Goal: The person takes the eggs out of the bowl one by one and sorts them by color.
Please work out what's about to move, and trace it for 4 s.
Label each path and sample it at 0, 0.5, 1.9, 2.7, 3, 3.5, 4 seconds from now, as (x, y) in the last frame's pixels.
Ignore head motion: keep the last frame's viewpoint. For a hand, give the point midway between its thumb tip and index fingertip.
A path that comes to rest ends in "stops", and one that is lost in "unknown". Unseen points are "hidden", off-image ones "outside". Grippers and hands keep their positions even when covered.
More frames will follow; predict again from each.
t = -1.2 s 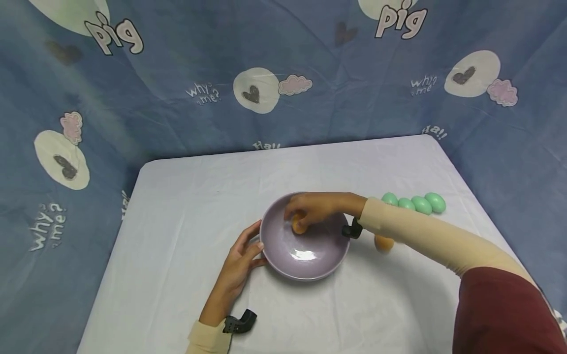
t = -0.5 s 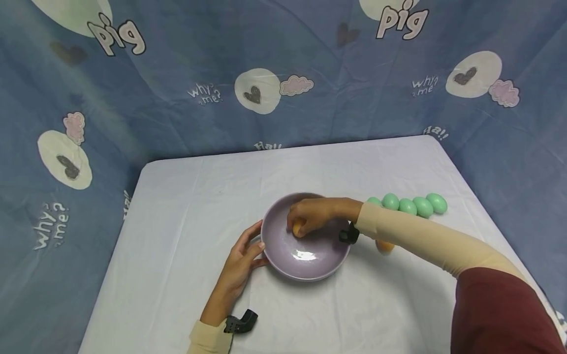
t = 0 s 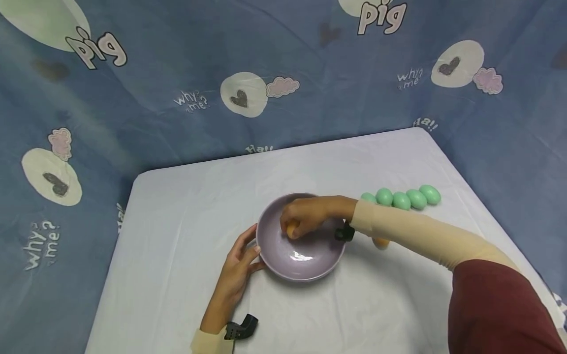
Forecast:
orange egg: (292, 229) (320, 204) (451, 211) (448, 221) stops
right hand: (280, 232) (308, 209) (433, 207) (429, 215) (428, 216) stops

